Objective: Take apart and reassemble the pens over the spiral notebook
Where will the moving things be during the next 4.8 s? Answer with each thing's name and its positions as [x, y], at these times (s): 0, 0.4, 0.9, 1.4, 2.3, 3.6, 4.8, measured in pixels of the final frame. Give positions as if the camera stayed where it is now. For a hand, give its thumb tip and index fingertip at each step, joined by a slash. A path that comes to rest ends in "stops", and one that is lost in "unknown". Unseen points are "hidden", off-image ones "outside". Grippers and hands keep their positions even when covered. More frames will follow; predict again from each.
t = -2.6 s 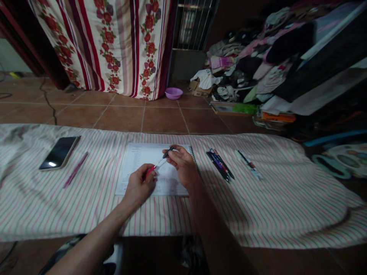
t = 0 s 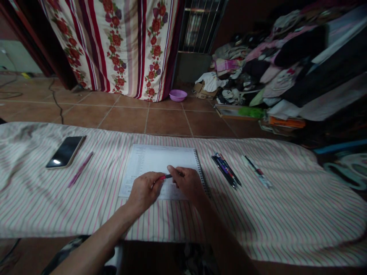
black pen grip section: [169, 176] [169, 175] [166, 168] stops
left hand: [162, 179]/[167, 178] [163, 179]/[168, 177] [162, 175]/[164, 175] [164, 175]/[165, 174] [166, 175]/[166, 174] stops
right hand: [169, 167]/[175, 183] [168, 167]/[172, 172] [169, 168]/[167, 163] [167, 167]/[170, 169] [168, 166]/[168, 163] [168, 166]/[169, 166] [167, 168]/[166, 166]

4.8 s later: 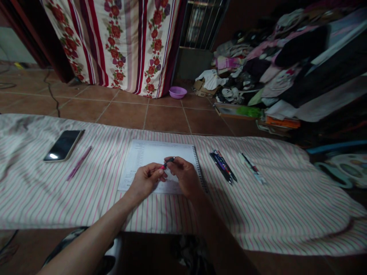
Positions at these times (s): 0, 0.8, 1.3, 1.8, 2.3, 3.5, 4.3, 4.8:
red and black pen: [163, 167] [165, 168] [166, 167] [167, 168] [166, 169] [158, 169] [158, 174] [161, 174]
left hand: [168, 169]/[167, 172] [168, 169]/[170, 176] [169, 170]/[170, 174] [171, 171]/[171, 174] [172, 170]/[171, 178] [158, 164]/[160, 164] [161, 166]/[165, 167] [166, 170]/[168, 172]
right hand: [167, 163]/[165, 161] [167, 163]/[164, 161] [167, 163]/[165, 163] [170, 161]/[166, 160] [170, 160]/[166, 161] [157, 169]/[151, 157] [185, 163]/[180, 158] [192, 175]/[189, 172]

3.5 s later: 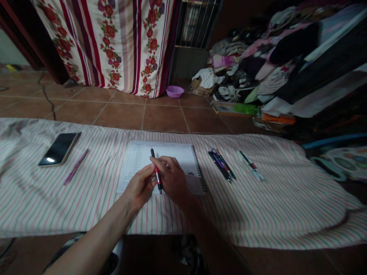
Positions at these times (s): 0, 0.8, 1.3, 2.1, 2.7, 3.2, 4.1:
red and black pen: [157, 170] [157, 175] [160, 175] [169, 173] [166, 171] stops
left hand: [157, 165]/[158, 165] [160, 167]/[163, 168] [165, 171]/[167, 173] [174, 176]/[172, 180] [170, 175]/[167, 179] [170, 176]/[167, 179] [165, 175]/[164, 179]
right hand: [156, 170]/[150, 158] [183, 162]/[179, 158] [191, 175]/[188, 172] [181, 156]/[179, 154] [177, 158]/[175, 157] [175, 161]/[172, 159] [173, 163]/[171, 160]

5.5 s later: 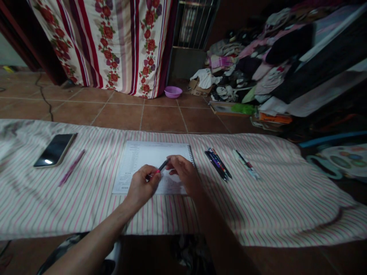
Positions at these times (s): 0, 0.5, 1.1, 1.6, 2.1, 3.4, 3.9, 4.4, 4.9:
red and black pen: [158, 171] [160, 173] [161, 170] [161, 171] [162, 170] [162, 171] [160, 172] [147, 166] [146, 165]
left hand: [160, 174]/[159, 176] [162, 176]/[160, 178] [165, 173]/[163, 178] [163, 175]/[162, 177] [165, 174]/[164, 179] [166, 176]/[163, 180] [160, 175]/[160, 180] [147, 162]/[150, 161] [143, 162]/[145, 159]
right hand: [171, 157]/[167, 160] [168, 162]/[166, 160] [173, 157]/[167, 156] [168, 159]/[167, 162] [172, 156]/[165, 157] [167, 162]/[164, 159] [167, 161]/[163, 160] [157, 172]/[162, 151] [149, 184]/[151, 158]

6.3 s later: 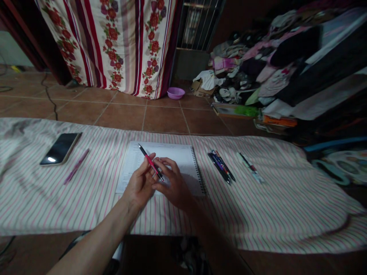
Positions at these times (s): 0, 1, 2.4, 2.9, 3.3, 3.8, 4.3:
red and black pen: [151, 163] [198, 160] [194, 161] [204, 161] [256, 163] [239, 161] [225, 162]
left hand: [151, 157]/[155, 155] [167, 176]/[172, 174] [167, 183]/[171, 177] stops
right hand: [152, 185]/[154, 160] [190, 152]/[193, 159] [186, 156]/[184, 153] [194, 157]/[194, 153] [241, 163]/[238, 161] [238, 168]/[241, 168] [229, 166]/[229, 166]

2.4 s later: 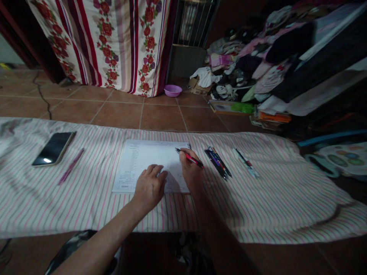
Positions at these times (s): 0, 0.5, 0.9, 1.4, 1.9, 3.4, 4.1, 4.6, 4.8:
red and black pen: [190, 157] [200, 158] [251, 158] [234, 156] [221, 157] [222, 161] stops
pink pen: [71, 167] [71, 167] [71, 167] [71, 167] [71, 167] [75, 159] [136, 159] [147, 156] [147, 157]
left hand: [164, 180]/[168, 174] [164, 180]/[168, 174] [164, 181]/[167, 174] [163, 180]/[167, 174] [164, 181]/[167, 173] [78, 160]/[77, 159] [135, 156]/[134, 152] [148, 156]/[146, 152] [150, 156]/[149, 153]
right hand: [183, 153]/[181, 149] [190, 153]/[190, 150] [237, 158]/[234, 156] [234, 164]/[236, 163] [225, 162]/[225, 162] [166, 168]/[161, 167] [158, 164]/[152, 164] [159, 165]/[157, 168] [156, 170]/[154, 174]

